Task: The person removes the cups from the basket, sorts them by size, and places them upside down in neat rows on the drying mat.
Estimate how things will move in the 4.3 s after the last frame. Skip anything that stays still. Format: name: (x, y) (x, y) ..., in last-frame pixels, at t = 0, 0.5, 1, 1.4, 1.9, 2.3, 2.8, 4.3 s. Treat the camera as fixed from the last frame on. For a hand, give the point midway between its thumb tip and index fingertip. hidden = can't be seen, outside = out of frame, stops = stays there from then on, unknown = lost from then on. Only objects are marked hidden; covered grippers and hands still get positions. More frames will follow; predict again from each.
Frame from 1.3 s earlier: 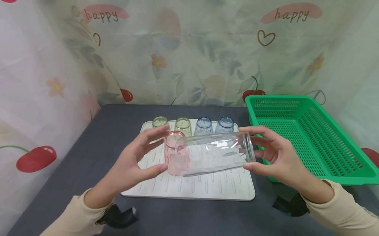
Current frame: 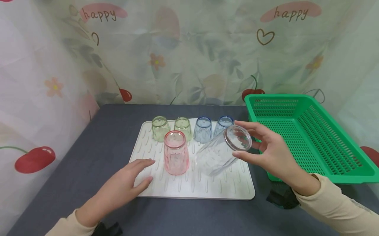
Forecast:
tall clear glass: (224, 151) (223, 150) (220, 156) (217, 156) (216, 154) (214, 152) stops
left hand: (155, 168) (150, 173) (150, 181) stops
right hand: (233, 138) (228, 139) (223, 143) (219, 142) (217, 140) (216, 139) (214, 140) (211, 141)

